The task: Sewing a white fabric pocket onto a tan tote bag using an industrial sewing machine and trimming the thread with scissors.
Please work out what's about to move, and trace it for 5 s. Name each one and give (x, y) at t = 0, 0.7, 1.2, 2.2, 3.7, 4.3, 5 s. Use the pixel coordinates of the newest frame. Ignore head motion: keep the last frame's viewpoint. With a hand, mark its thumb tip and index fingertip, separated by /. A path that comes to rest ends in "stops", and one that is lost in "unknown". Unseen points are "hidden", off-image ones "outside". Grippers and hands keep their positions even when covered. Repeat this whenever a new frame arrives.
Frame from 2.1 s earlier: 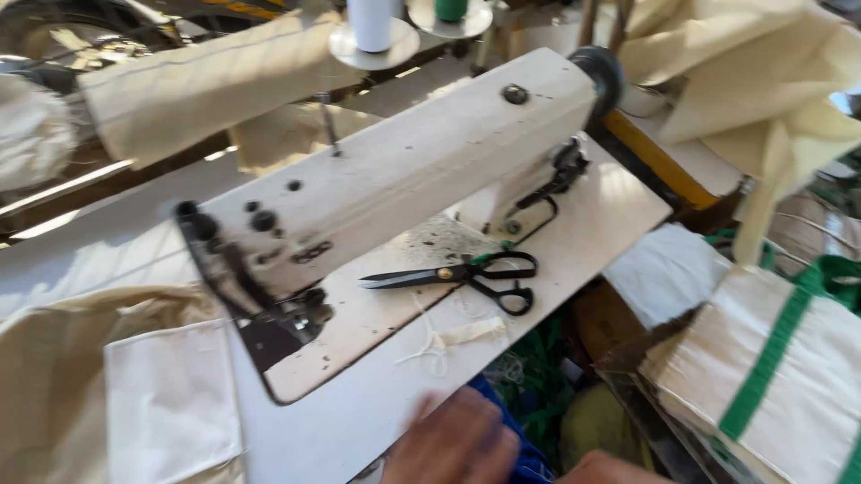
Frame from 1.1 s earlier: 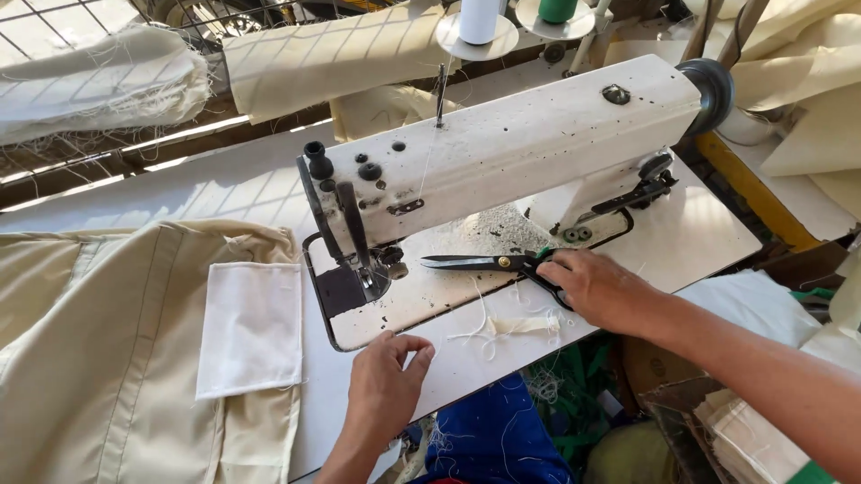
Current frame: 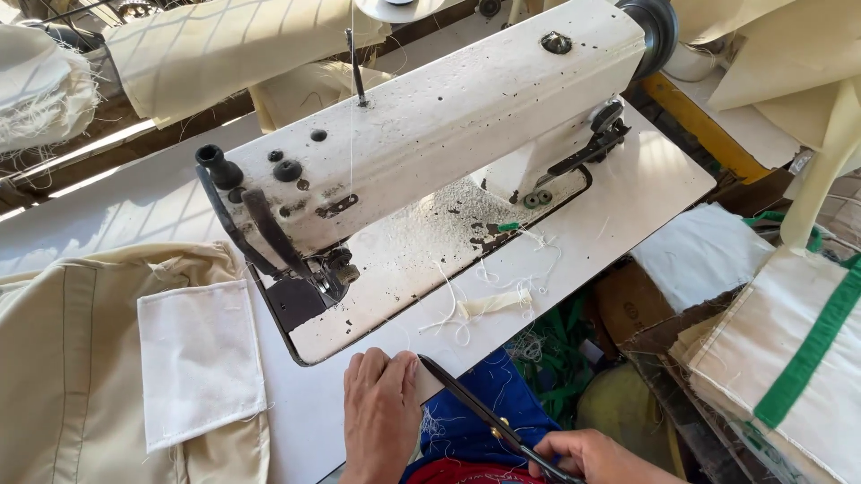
black tailor's scissors: (509, 437) (502, 441) (510, 444) (436, 225) stops
left hand: (414, 363)/(410, 360) (425, 372)/(421, 363) (430, 373)/(426, 367) (306, 289)/(306, 281) (308, 289)/(313, 284) (312, 285)/(312, 283) (339, 361)/(322, 358)
right hand: outside/(525, 473) outside/(510, 480) outside/(514, 478) (460, 275)/(453, 239) (349, 257)/(339, 257) (344, 265)/(333, 263) (384, 298)/(399, 314)

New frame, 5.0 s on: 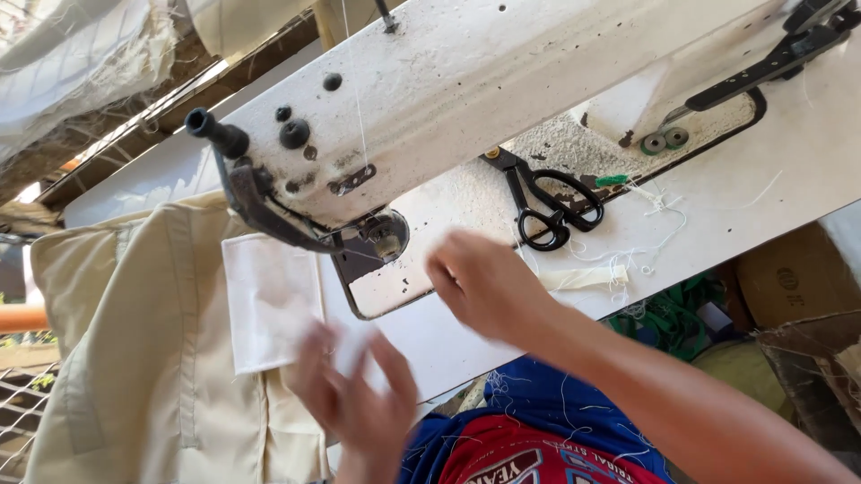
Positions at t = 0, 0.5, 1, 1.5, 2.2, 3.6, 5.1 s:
left hand: (374, 338)/(356, 333) (516, 444)/(507, 422) (363, 261)/(369, 258) (344, 262)/(351, 270) (346, 273)/(352, 276) (363, 259)/(361, 268) (358, 342)/(375, 331)
right hand: (433, 266)/(451, 285) (531, 419)/(529, 433) (468, 273)/(463, 274) (473, 273)/(466, 270) (479, 273)/(468, 271) (401, 228)/(393, 230) (458, 199)/(451, 172)

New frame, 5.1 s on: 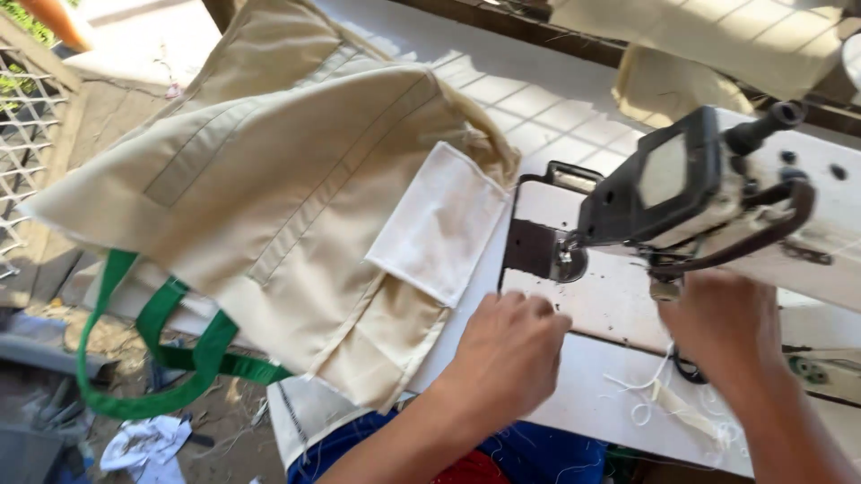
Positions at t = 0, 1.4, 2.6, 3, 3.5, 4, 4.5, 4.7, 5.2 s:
tan tote bag with green handles: (289, 202) (311, 215) (394, 223) (390, 227) (380, 232) (380, 218) (398, 222) stops
white fabric pocket: (437, 223) (467, 243) (524, 255) (524, 254) (524, 253) (526, 250) (533, 248) (531, 251) (528, 243)
left hand: (528, 327)/(541, 329) (484, 293)/(503, 245) (560, 301)/(567, 246) (562, 298)/(566, 247) (563, 294)/(565, 243) (562, 293)/(576, 239) (548, 329)/(559, 321) (540, 330)/(561, 321) (540, 338)/(559, 315)
right hand: (668, 285)/(668, 259) (463, 394)/(457, 367) (544, 403)/(535, 390) (545, 405)/(535, 390) (860, 377)/outside (856, 389)/outside (554, 413)/(537, 393) (564, 428)/(538, 401) (561, 415)/(537, 393)

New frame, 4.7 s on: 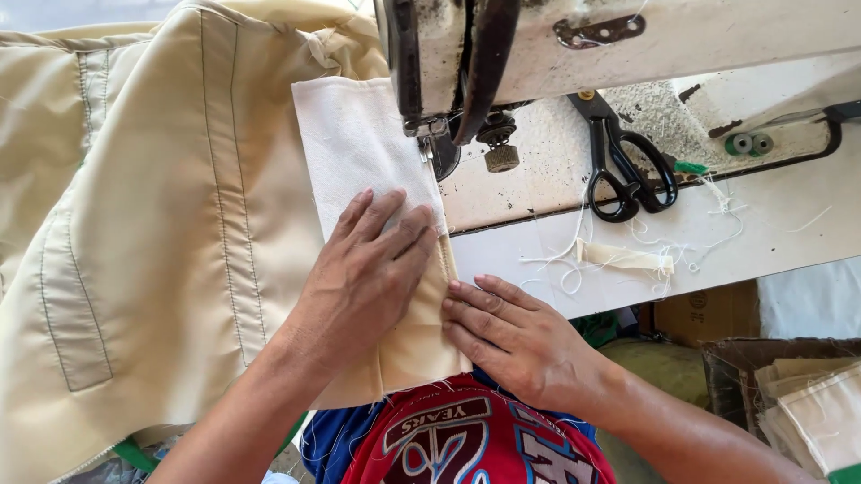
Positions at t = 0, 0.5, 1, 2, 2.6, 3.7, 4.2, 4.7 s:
tan tote bag with green handles: (195, 215) (194, 207) (192, 185) (168, 150) (154, 142) (169, 163) (156, 173) outside
white fabric pocket: (366, 164) (361, 155) (352, 114) (340, 72) (341, 73) (331, 72) (332, 77) (230, 170)
left hand: (412, 251)/(432, 229) (417, 259)/(431, 222) (408, 218)/(422, 191) (421, 204)/(412, 147) (423, 210)/(415, 146) (428, 198)/(401, 121) (431, 204)/(402, 128) (246, 270)/(191, 191)
right hand: (467, 346)/(439, 326) (461, 333)/(434, 319) (450, 300)/(432, 284) (758, 165)/(813, 128) (760, 161)/(847, 106) unknown

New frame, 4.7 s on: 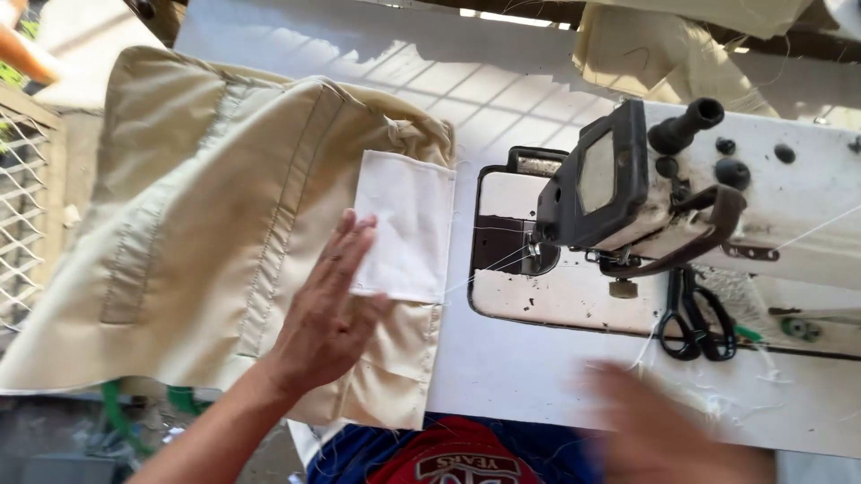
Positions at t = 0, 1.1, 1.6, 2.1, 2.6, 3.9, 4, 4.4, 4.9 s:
black tailor's scissors: (681, 285) (681, 285) (677, 280) (592, 305) (485, 336) (582, 413) (546, 433) (477, 421) (486, 407)
tan tote bag with green handles: (242, 229) (230, 261) (239, 269) (234, 276) (219, 270) (263, 246) (262, 248) (247, 249) (248, 251)
white fabric pocket: (404, 226) (427, 239) (425, 241) (427, 244) (421, 248) (426, 228) (422, 233) (401, 231) (401, 242)
left hand: (381, 301)/(374, 233) (364, 304)/(365, 307) (344, 296)/(336, 285) (355, 289)/(349, 233) (355, 297)/(354, 249) (459, 289)/(409, 283) (454, 306)/(425, 280) (412, 312)/(415, 265) (430, 250)/(419, 231)
right hand: (508, 475)/(498, 412) (598, 370)/(638, 327) (687, 342)/(704, 290) unknown

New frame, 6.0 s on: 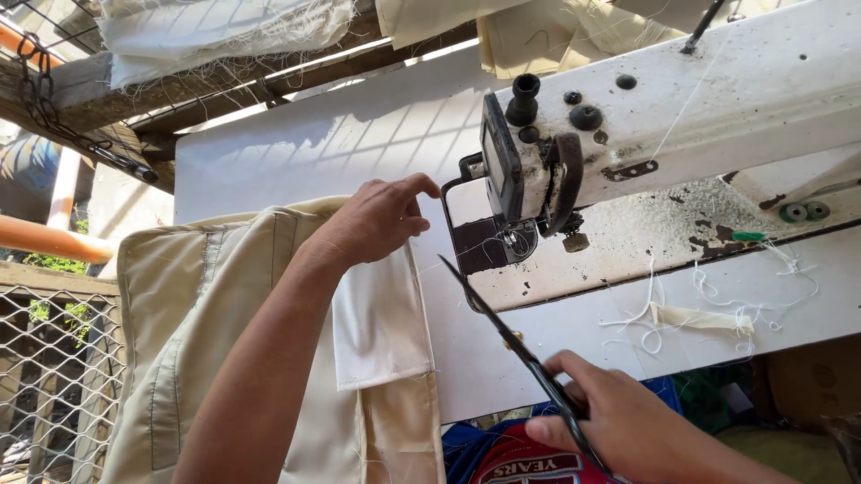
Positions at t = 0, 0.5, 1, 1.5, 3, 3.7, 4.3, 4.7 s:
black tailor's scissors: (530, 360) (476, 333) (526, 372) (549, 381) (524, 388) (655, 225) (628, 241) hidden
tan tote bag with green handles: (256, 363) (257, 366) (253, 363) (257, 365) (252, 387) (223, 400) (249, 402) (270, 392)
white fabric pocket: (382, 320) (383, 319) (386, 318) (386, 319) (373, 343) (397, 383) (414, 360) (405, 383)
left hand: (425, 223)/(437, 203) (433, 225)/(445, 201) (432, 276)/(421, 267) (428, 272)/(423, 269) (403, 264)/(399, 270) outside/(401, 439) (306, 306)/(263, 271) (217, 313)/(217, 323)
right hand: (524, 422)/(540, 386) (469, 370)/(489, 366) (529, 417)/(526, 420) (553, 453)/(585, 394) (538, 433)/(542, 432) (656, 297)/(663, 254) (367, 264)/(377, 253) (366, 324)/(351, 308)

